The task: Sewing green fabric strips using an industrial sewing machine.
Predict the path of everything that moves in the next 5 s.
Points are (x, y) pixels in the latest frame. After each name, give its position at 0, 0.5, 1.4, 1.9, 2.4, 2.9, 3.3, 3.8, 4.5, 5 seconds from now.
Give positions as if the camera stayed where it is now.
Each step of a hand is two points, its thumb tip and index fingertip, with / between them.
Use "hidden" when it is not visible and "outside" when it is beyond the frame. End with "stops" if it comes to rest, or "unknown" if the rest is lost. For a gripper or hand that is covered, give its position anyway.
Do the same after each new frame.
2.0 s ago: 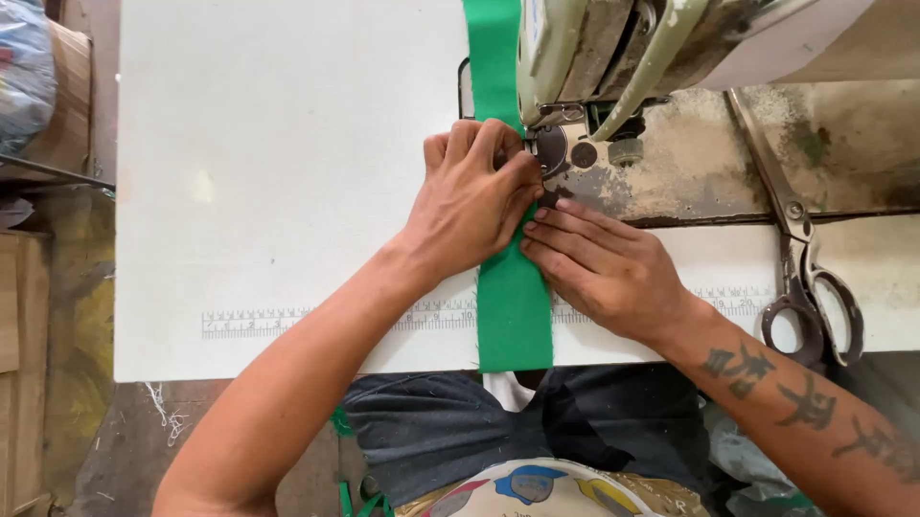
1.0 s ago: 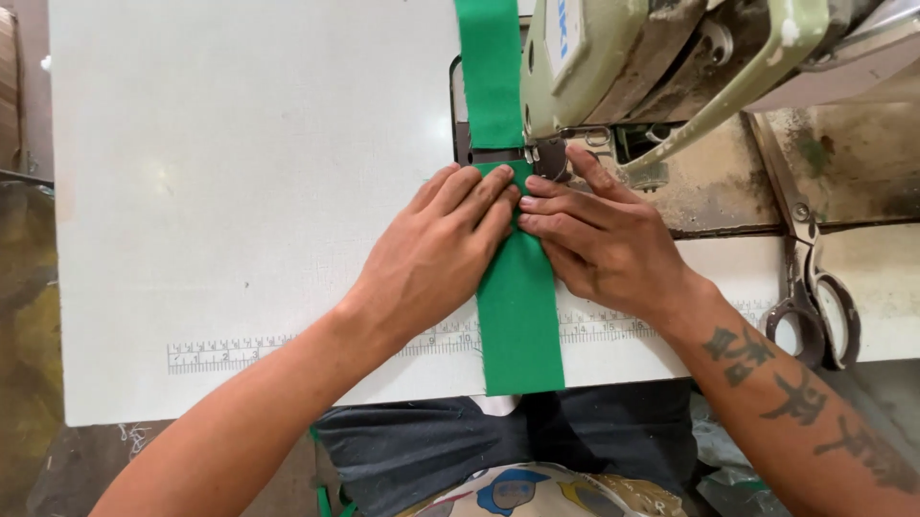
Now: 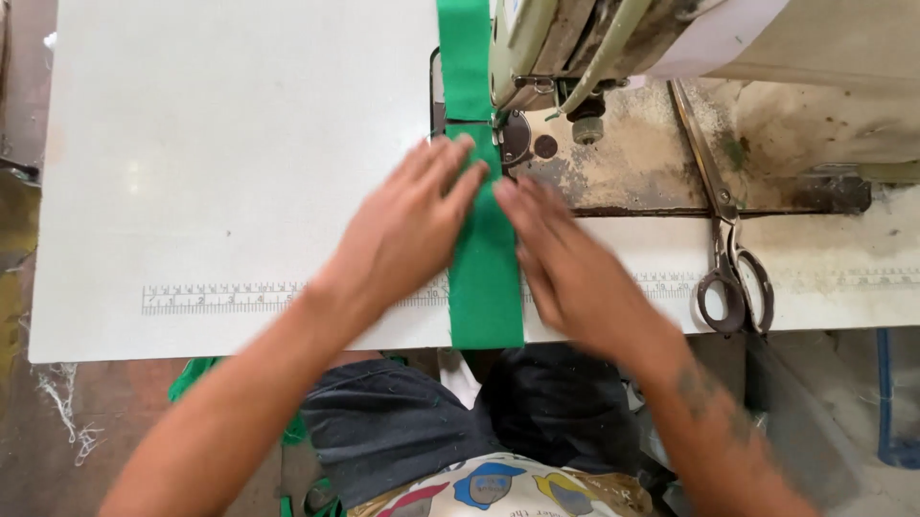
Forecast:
green fabric strip: (484, 251) (474, 273) (461, 430) (484, 279) (479, 299) (487, 279) (492, 279) (486, 252) (480, 227) (466, 217)
left hand: (435, 204)/(487, 166) outside/(525, 373) (488, 310)/(510, 398) outside/(522, 461) (513, 262)/(526, 227) (499, 282)/(518, 239) (508, 238)/(511, 184) (495, 268)/(500, 188) (490, 203)/(493, 121) (490, 315)/(468, 265)
right hand: (518, 253)/(500, 189) (501, 455)/(488, 443) (557, 213)/(533, 189) (523, 245)/(507, 244) (514, 333)/(506, 317) (516, 334)/(505, 329) (522, 322)/(516, 321) (524, 333)/(516, 326) (513, 259)/(506, 257) (544, 382)/(536, 369)

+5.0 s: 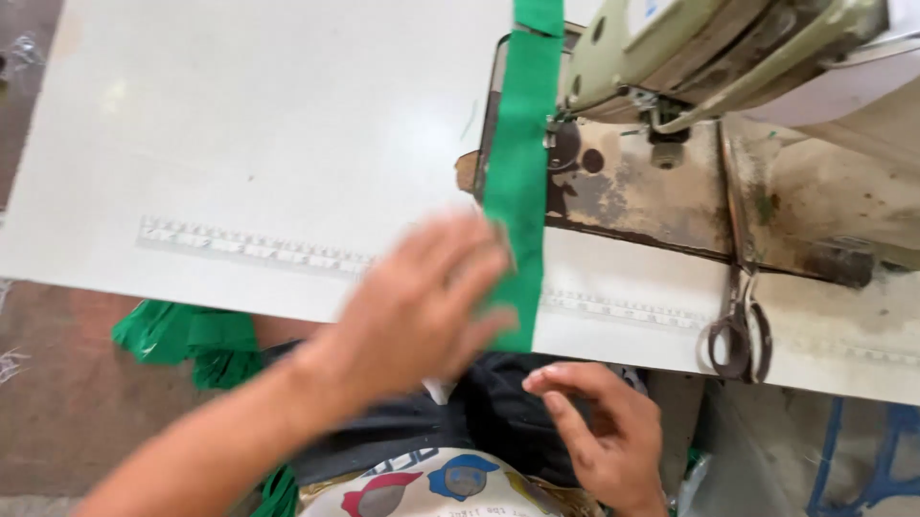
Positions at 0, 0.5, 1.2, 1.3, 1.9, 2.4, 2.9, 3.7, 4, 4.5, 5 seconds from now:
green fabric strip: (517, 208) (526, 339) (600, 327) (545, 398) (526, 265) (525, 240) (516, 237) (523, 193) (520, 175) (507, 317) (545, 391)
left hand: (521, 315)/(509, 258) outside/(563, 471) outside outside/(593, 439) (535, 314)/(565, 268) (519, 326)/(554, 282) (504, 346)/(544, 284) (528, 227)/(564, 166) (530, 314)/(552, 245) outside outside
right hand: (553, 392)/(546, 377) (592, 502)/(582, 461) (629, 341)/(602, 328) (569, 410)/(558, 390) (535, 392)/(530, 378) (529, 383)/(519, 377) (518, 394)/(513, 368) (542, 263)/(535, 245) (546, 392)/(529, 364) outside (625, 274)/(630, 233)

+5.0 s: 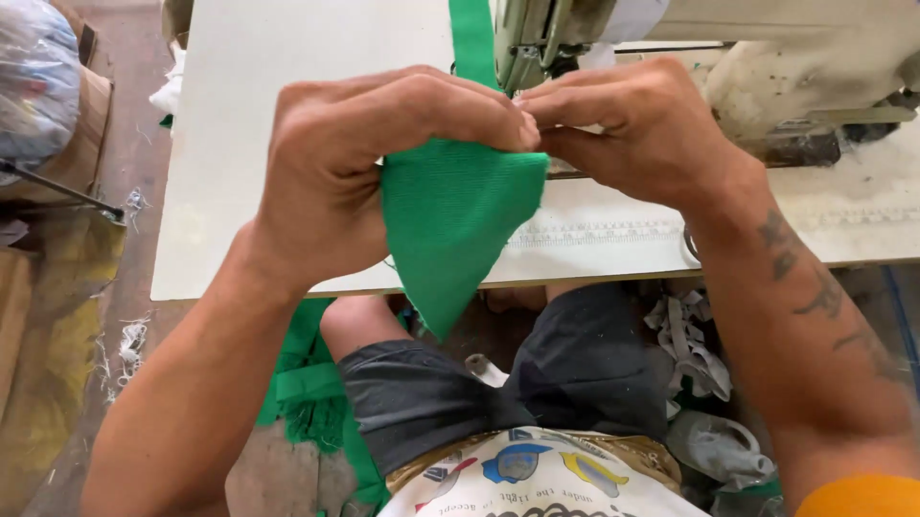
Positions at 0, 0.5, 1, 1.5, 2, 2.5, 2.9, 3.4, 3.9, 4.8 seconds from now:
green fabric strip: (460, 194) (495, 218) (491, 178) (486, 170) (486, 146) (487, 163) (483, 169) (482, 225) (500, 278) (494, 172)
left hand: (513, 174)/(521, 140) (427, 313)/(515, 287) (507, 259)/(523, 221) (496, 270)/(520, 223) (496, 205)/(517, 160) (489, 174)/(514, 147) (512, 304)/(522, 193) (561, 225)/(563, 161) (560, 321)/(588, 265) (507, 259)/(528, 215)
right hand: (525, 146)/(516, 117) (540, 269)/(516, 249) (516, 295)/(503, 288) (518, 295)/(508, 278) (513, 220)/(506, 212) (525, 212)/(495, 185) (505, 326)/(507, 325) (571, 138)/(567, 103) (542, 168)/(518, 166) (529, 297)/(515, 284)

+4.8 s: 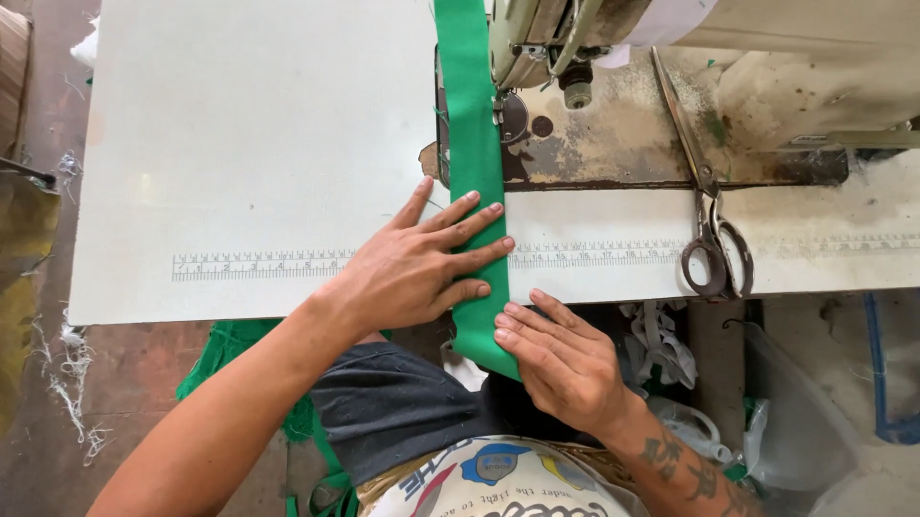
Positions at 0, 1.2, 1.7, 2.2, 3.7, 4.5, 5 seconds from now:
green fabric strip: (477, 194) (469, 142) (470, 182) (494, 339) (475, 195) (472, 131) (470, 146)
left hand: (488, 294)/(514, 241) (478, 169)/(507, 132) (458, 309)/(510, 239) outside/(648, 451) (485, 305)/(513, 257) (485, 181)/(511, 134) (474, 251)/(513, 211)
right hand: (513, 347)/(497, 333) (509, 221)/(485, 200) (485, 378)/(482, 367) (600, 209)/(614, 189) (513, 362)/(498, 341) (506, 226)/(496, 211) (506, 344)/(515, 309)

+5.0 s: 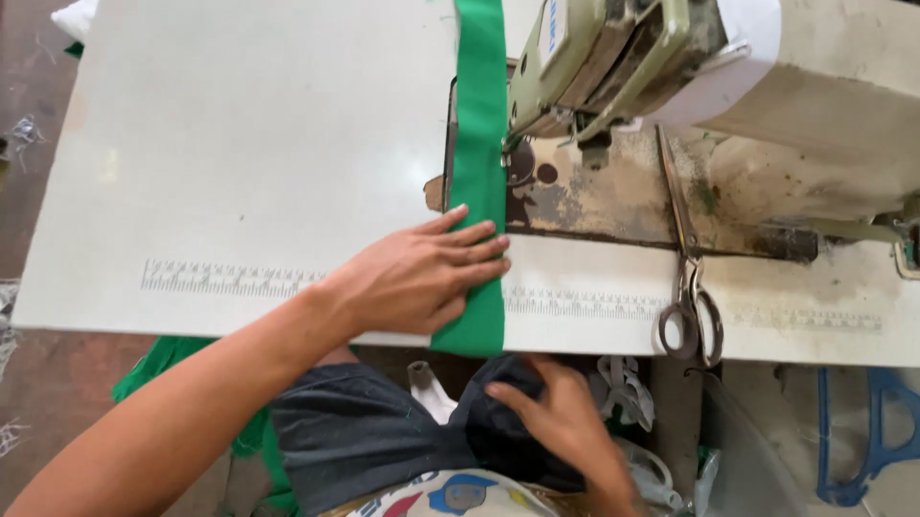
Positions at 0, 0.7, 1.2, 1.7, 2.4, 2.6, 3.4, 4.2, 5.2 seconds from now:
green fabric strip: (477, 194) (598, 260) (555, 222) (480, 272) (478, 256) (479, 256) (481, 201) (484, 154) (488, 271)
left hand: (470, 300)/(513, 263) (701, 472)/(738, 474) unknown
right hand: (488, 395)/(500, 357) (660, 280)/(672, 242) (578, 222)/(607, 223) (502, 443)/(487, 420) (506, 440)/(494, 415) (517, 413)/(495, 391) (505, 284)/(497, 266) (580, 267)/(594, 238) (527, 333)/(540, 318)

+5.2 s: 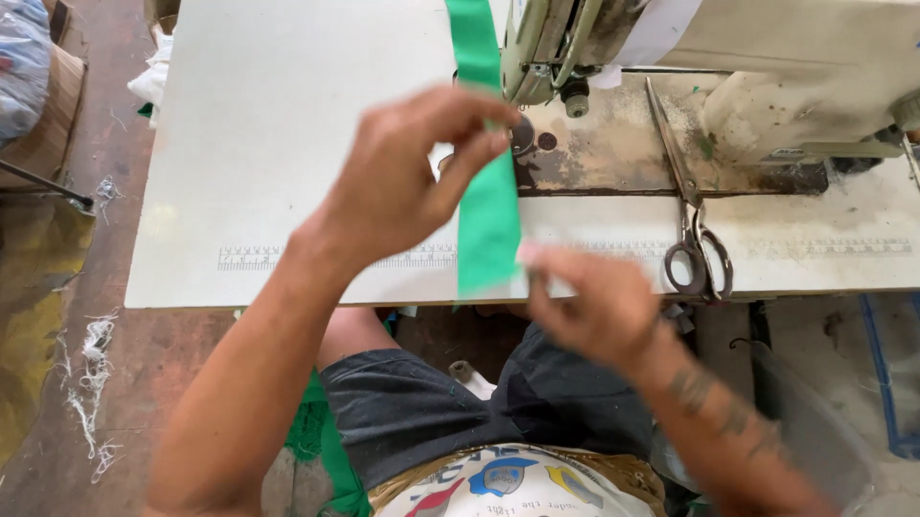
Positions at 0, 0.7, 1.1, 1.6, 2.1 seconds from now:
green fabric strip: (489, 194) (490, 177) (484, 161) (483, 113) (482, 106)
left hand: (507, 147)/(520, 128) (510, 262)/(530, 222) (500, 257)/(523, 219) (498, 194)/(521, 157) (502, 208)/(503, 202)
right hand: (535, 258)/(542, 239) (517, 313)/(511, 312) (516, 292)/(515, 282) (510, 224)/(511, 217) (511, 231)/(506, 205)

